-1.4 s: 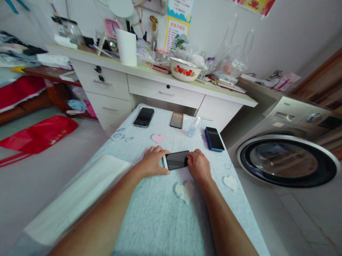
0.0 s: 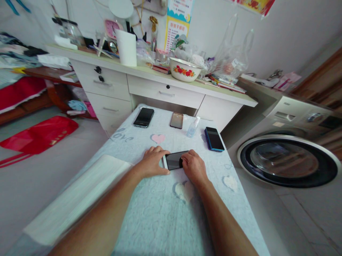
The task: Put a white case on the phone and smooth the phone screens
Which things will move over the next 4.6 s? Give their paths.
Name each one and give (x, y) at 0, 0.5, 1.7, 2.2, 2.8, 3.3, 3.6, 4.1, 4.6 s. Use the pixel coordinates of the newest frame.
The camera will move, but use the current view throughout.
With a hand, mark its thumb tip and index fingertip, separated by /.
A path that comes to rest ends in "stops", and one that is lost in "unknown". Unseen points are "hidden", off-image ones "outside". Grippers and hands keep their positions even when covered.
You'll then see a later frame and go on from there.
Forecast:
right hand: (184, 158)/(181, 159) (185, 158)/(182, 159) (187, 158)/(184, 158) (190, 157)/(187, 158) (181, 160)/(177, 162) (185, 157)/(181, 157) (188, 156)/(185, 156) (191, 155)/(188, 156) (192, 155)/(189, 156)

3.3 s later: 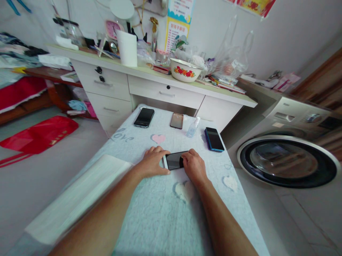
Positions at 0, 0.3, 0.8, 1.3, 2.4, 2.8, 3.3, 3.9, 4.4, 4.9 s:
right hand: (185, 157)/(181, 157) (188, 156)/(185, 157) (191, 155)/(188, 156) (192, 155)/(189, 156) (191, 155)/(188, 155) (193, 157)/(190, 158) (191, 154)/(188, 155) (191, 153)/(188, 154) (193, 154)/(190, 155) (192, 151)/(188, 152)

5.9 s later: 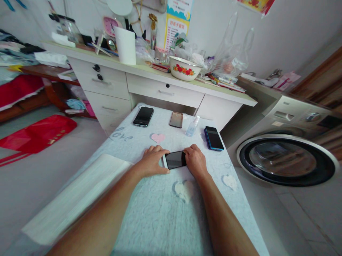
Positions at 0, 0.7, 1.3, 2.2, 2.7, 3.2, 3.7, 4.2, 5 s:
right hand: (187, 152)/(184, 153) (184, 153)/(181, 154) (184, 153)/(180, 154) (182, 154)/(179, 155) (182, 154)/(179, 155) (185, 153)/(181, 153) (187, 153)/(184, 154) (180, 157)/(176, 158) (183, 156)/(179, 156)

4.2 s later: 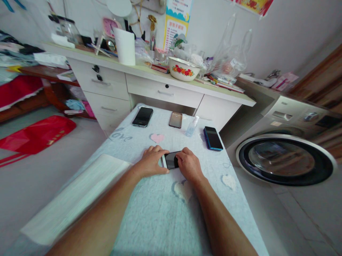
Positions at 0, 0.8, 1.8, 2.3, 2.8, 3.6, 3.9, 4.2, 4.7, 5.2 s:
right hand: (179, 157)/(175, 158) (183, 155)/(179, 156) (182, 159)/(177, 160) (190, 156)/(186, 156) (190, 156)/(186, 157) (183, 161)/(178, 162) (189, 158)/(185, 158) (191, 155)/(187, 155) (191, 152)/(187, 152) (194, 157)/(190, 157)

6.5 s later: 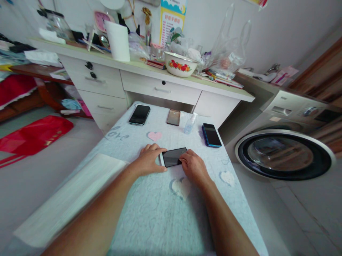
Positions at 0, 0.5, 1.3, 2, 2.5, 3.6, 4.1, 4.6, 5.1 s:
right hand: (184, 159)/(179, 161) (190, 156)/(186, 157) (184, 157)/(181, 158) stops

